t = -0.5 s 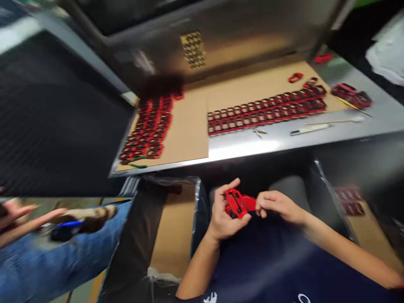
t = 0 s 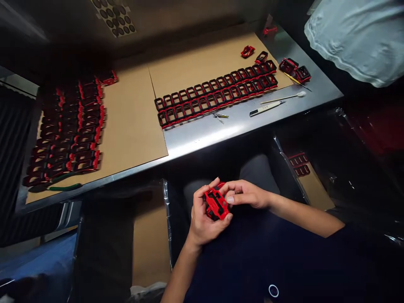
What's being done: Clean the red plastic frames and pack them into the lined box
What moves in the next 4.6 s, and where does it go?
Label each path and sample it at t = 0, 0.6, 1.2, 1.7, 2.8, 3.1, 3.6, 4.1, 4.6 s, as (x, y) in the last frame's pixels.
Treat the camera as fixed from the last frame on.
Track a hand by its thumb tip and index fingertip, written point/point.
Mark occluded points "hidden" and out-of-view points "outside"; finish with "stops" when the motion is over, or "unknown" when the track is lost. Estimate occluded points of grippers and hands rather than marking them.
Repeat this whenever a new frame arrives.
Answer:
bunch of red and black plastic frames: (216, 204) (219, 204) (218, 203) (218, 204) (221, 204) (221, 203) (222, 206) (225, 211) (227, 212)
left hand: (232, 214)/(211, 187) (234, 217)/(213, 185) (233, 218)/(213, 186) (233, 218)/(216, 186) (236, 220)/(216, 185) (234, 218)/(214, 185) (234, 217)/(217, 187) (235, 219)/(220, 196) (235, 219)/(221, 198)
right hand: (227, 201)/(219, 198) (228, 204)/(221, 198) (227, 204)/(220, 199) (226, 205)/(222, 201) (227, 204)/(224, 200) (228, 202)/(223, 199) (228, 204)/(223, 203) (230, 206)/(237, 216) (233, 209)/(242, 218)

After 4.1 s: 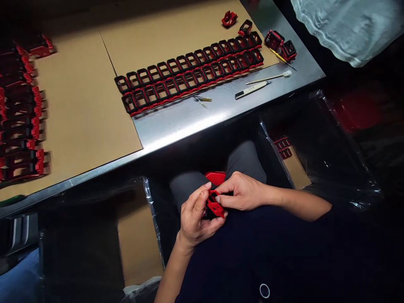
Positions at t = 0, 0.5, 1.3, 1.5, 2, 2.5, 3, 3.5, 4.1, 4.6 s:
bunch of red and black plastic frames: (214, 205) (215, 207) (214, 205) (215, 206) (208, 202) (208, 200) stops
left hand: (225, 210)/(206, 191) (225, 211)/(208, 193) (225, 212)/(207, 190) (225, 213)/(207, 190) (222, 211)/(198, 187) (221, 210)/(199, 184) (219, 209)/(197, 182) (219, 207)/(198, 181) (217, 209)/(197, 183) (219, 212)/(198, 185)
right hand: (219, 199)/(227, 208) (222, 202)/(232, 210) (223, 199)/(225, 208) (226, 195)/(225, 204) (220, 200)/(218, 207) (217, 200)/(217, 206) (215, 202)/(218, 204) (216, 201)/(219, 204) (210, 205)/(217, 201) (210, 201)/(217, 202)

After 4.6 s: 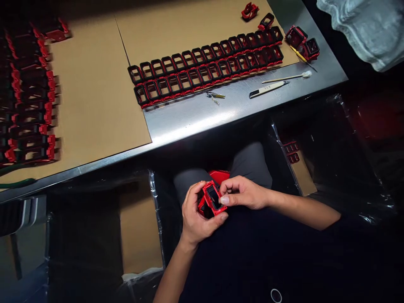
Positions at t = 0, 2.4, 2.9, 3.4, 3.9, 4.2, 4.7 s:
bunch of red and black plastic frames: (212, 199) (192, 195) (163, 200) (219, 196) (225, 184) (208, 195) (198, 201)
left hand: (226, 214)/(205, 184) (205, 198)/(195, 176) (178, 199)/(147, 189) (229, 191)/(201, 184) (241, 190)/(212, 172) (221, 200)/(193, 183) (213, 206)/(187, 190)
right hand: (219, 202)/(223, 203) (188, 204)/(193, 203) (174, 208)/(171, 188) (226, 191)/(220, 188) (235, 176)/(230, 191) (215, 190)/(220, 202) (202, 198)/(207, 208)

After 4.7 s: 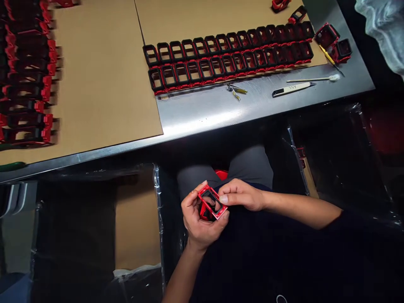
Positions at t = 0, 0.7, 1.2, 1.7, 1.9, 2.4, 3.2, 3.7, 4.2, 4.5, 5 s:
bunch of red and black plastic frames: (211, 204) (226, 204) (227, 205) (226, 206) (227, 206) (226, 206) (228, 204) stops
left hand: (227, 211)/(200, 191) (241, 212)/(216, 190) (242, 215)/(216, 191) (239, 212)/(217, 191) (239, 212)/(217, 190) (237, 211)/(217, 190) (242, 213)/(222, 189) (237, 208)/(220, 184) (240, 212)/(221, 184) (239, 212)/(221, 187) (240, 213)/(218, 187)
right hand: (218, 202)/(219, 212) (234, 209)/(239, 209) (234, 209)/(241, 212) (235, 209)/(238, 212) (235, 207)/(236, 214) (234, 207)/(236, 212) (233, 212)/(241, 210) (237, 204)/(238, 209) (238, 203)/(242, 210) (238, 204)/(239, 211) (239, 203)/(238, 210)

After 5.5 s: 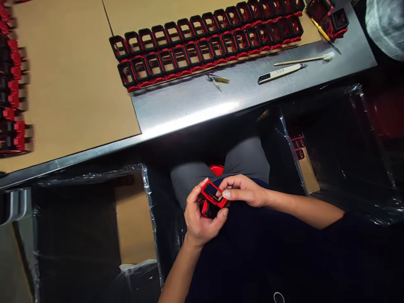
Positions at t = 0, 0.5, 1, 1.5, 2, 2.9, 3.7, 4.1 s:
bunch of red and black plastic frames: (213, 198) (214, 197) (213, 199) (231, 247) (215, 199) (215, 195) (212, 202) (204, 196)
left hand: (225, 208)/(200, 185) (217, 211)/(203, 186) (218, 203)/(205, 183) (238, 259)/(214, 219) (221, 202)/(208, 187) (218, 200)/(208, 178) (221, 201)/(216, 187) (207, 200)/(199, 193)
right hand: (221, 195)/(218, 197) (222, 204)/(219, 191) (219, 217)/(221, 201) (249, 280)/(242, 247) (225, 213)/(222, 199) (222, 204)/(223, 198) (222, 197)/(218, 196) (221, 196)/(214, 177)

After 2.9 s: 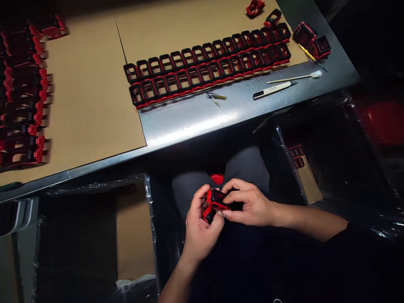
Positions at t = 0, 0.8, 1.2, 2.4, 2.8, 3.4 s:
bunch of red and black plastic frames: (215, 204) (212, 211) (204, 205) (215, 209) stops
left hand: (218, 209)/(208, 187) (221, 210)/(215, 196) (207, 209)/(199, 202) (209, 212)/(207, 197) (209, 213)/(208, 192) (207, 210)/(208, 191)
right hand: (222, 213)/(222, 206) (221, 206)/(218, 205) (220, 205)/(214, 186) (225, 209)/(221, 202) (225, 218)/(220, 204) (224, 216)/(220, 200)

